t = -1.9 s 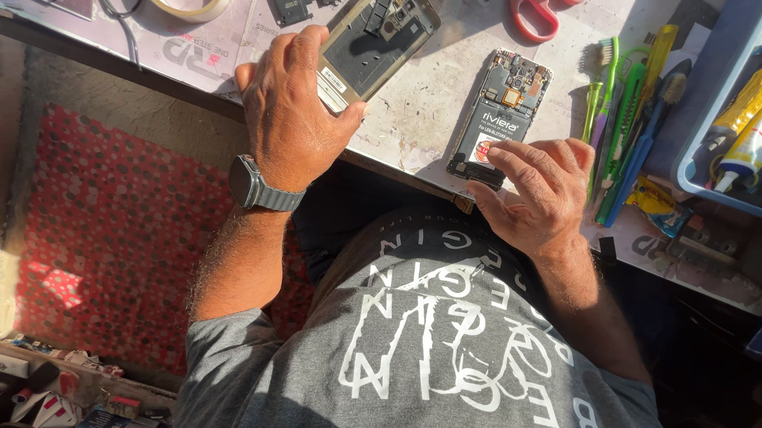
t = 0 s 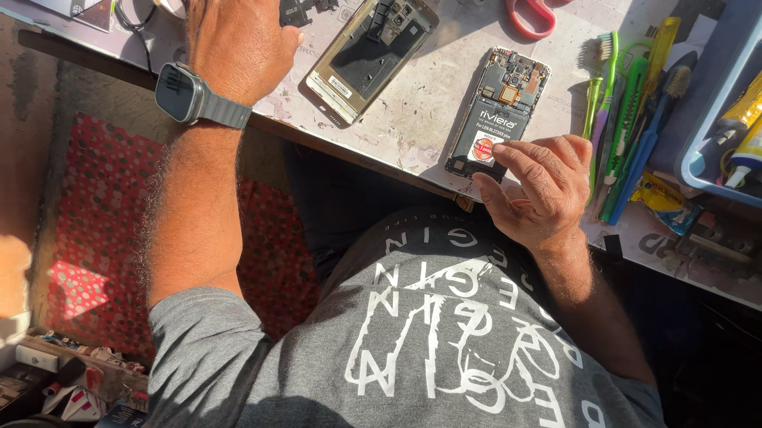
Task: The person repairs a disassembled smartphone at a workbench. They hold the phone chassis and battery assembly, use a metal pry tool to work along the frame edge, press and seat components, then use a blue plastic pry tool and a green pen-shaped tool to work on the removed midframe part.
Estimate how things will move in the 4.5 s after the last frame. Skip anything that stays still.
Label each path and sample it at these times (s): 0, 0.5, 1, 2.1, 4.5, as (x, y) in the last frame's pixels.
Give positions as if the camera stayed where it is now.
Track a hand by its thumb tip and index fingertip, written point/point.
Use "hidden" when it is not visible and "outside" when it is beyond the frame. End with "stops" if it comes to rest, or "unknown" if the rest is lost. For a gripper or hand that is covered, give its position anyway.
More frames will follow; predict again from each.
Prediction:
black phone midframe: (305, 8) (310, 9) (466, 142) (456, 155) (518, 149)
right hand: (472, 173)/(499, 151) (473, 172)/(498, 154) (497, 145)/(513, 83) (676, 208)/(696, 208) unknown

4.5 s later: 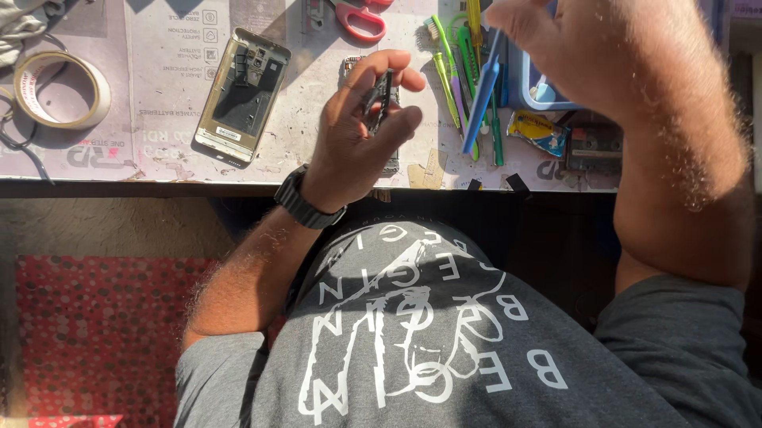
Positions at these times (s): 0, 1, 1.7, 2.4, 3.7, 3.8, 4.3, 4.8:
black phone midframe: (380, 105) (338, 118) (352, 129) (329, 102) (354, 108) (359, 112) (341, 100) (355, 112)
blue toothbrush: hidden (445, 87) (403, 106) (400, 137) (378, 131) (395, 109) (390, 113) (382, 115)
left hand: (419, 115)/(411, 60) (273, 78)/(366, 68) (275, 81)/(384, 92) (297, 71)/(352, 82) (278, 71)/(360, 68) (283, 68)/(364, 62) (276, 57)/(345, 51) (306, 64)/(361, 57)

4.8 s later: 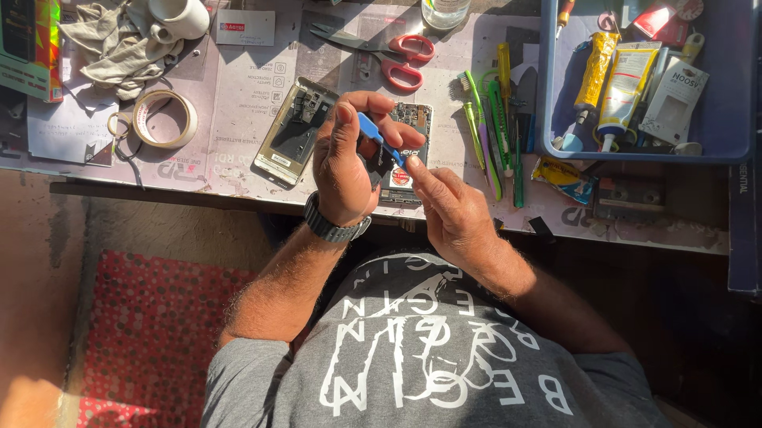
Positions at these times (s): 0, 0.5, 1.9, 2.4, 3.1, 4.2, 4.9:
black phone midframe: (375, 151) (377, 143) (368, 143) (373, 137) (356, 140) (384, 153) (386, 153)
blue toothbrush: (395, 155) (393, 173) (399, 148) (389, 173) (388, 191) (413, 149) (416, 147)
left hand: (336, 111)/(385, 107) (336, 109)/(387, 103) (319, 114)/(373, 93) (337, 122)/(382, 94) (308, 116)/(359, 97) (346, 133)/(399, 109) (354, 139)/(399, 114)
right hand: (425, 187)/(410, 153) (419, 195)/(410, 164) (423, 175)/(412, 148) (414, 188)/(404, 161) (422, 203)/(409, 178) (433, 179)/(421, 155) (432, 176)/(421, 152)

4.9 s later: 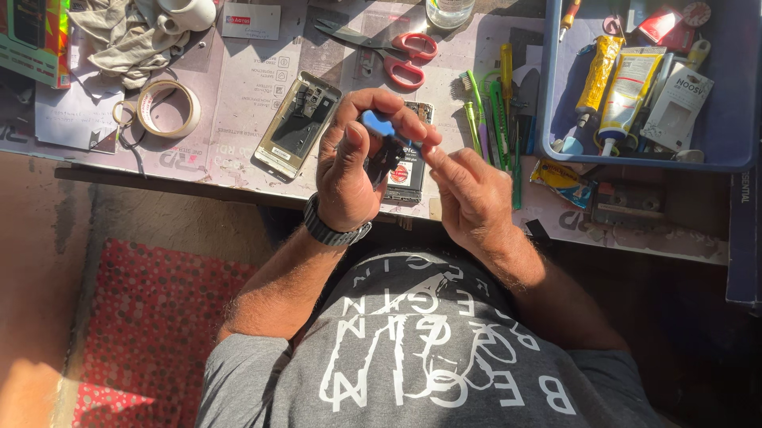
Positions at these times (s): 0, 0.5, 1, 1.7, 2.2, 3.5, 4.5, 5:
black phone midframe: (382, 150) (381, 151) (380, 152) (372, 146) (350, 131) (329, 151) (339, 171) (344, 177)
blue toothbrush: (413, 145) (409, 146) (405, 150) (415, 151) (418, 164) (457, 158) (472, 171) (472, 171)
left hand: (350, 135)/(396, 112) (349, 137)/(395, 114) (351, 140)/(396, 113) (333, 125)/(389, 107) (289, 113)/(358, 103) (275, 134)/(340, 124) (328, 168)/(353, 147) (335, 169)/(357, 145)
right hand: (429, 175)/(418, 150) (426, 177)/(416, 154) (424, 178)/(415, 153) (437, 174)/(426, 150) (431, 188)/(417, 163) (473, 190)/(465, 163) (499, 120)/(495, 96) (498, 136)/(499, 106)

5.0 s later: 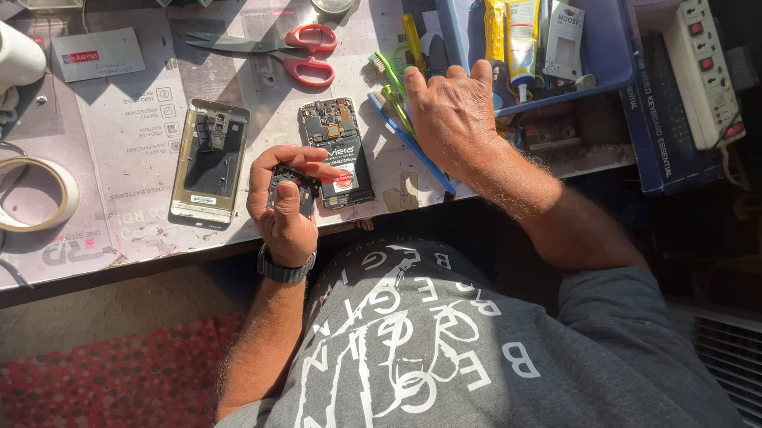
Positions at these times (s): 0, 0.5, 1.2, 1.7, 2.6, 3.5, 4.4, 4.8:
green utility knife: hidden hidden (409, 81) (425, 111) stops
left hand: (286, 186)/(295, 153) (282, 196)/(289, 159) (302, 177)/(303, 150) (303, 173)/(305, 144) (303, 172)/(305, 139) (308, 176)/(311, 140) (305, 187)/(305, 153) (309, 182)/(311, 148)
right hand: (424, 104)/(416, 74) (417, 109)/(411, 73) (429, 105)/(430, 83) (500, 123)/(531, 93) (424, 193)/(427, 178) (474, 128)/(490, 114) (430, 119)/(432, 95) (433, 111)/(430, 88)

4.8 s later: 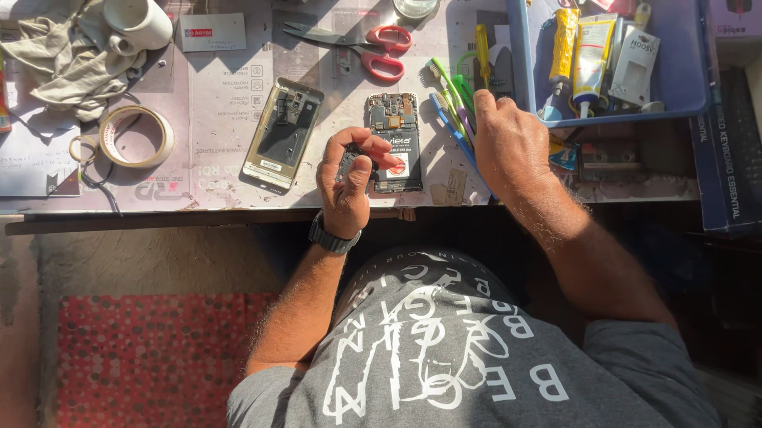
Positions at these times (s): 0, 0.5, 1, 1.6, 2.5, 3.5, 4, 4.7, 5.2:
black phone midframe: (357, 168) (357, 165) (339, 166) (320, 214) (348, 228) (358, 226) (359, 227) (361, 226) (374, 215)
green utility knife: (481, 103) (483, 103) (433, 155) (376, 201) (375, 194) (378, 208) (378, 210) (378, 212) (410, 205)
left hand: (364, 160)/(370, 134) (369, 157)/(374, 132) (294, 151)/(341, 133) (270, 209)/(330, 180) (316, 212)/(354, 205) (328, 213)/(359, 210) (329, 214)/(361, 211) (331, 215)/(363, 210) (344, 201)/(375, 197)
right hand: (485, 120)/(486, 100) (502, 113)/(506, 106) (469, 170)/(449, 144) (403, 213)/(415, 204) (414, 210)/(411, 197) (381, 215)/(391, 205) (388, 222)/(392, 212) (388, 219)/(396, 210) (401, 209)/(410, 199)

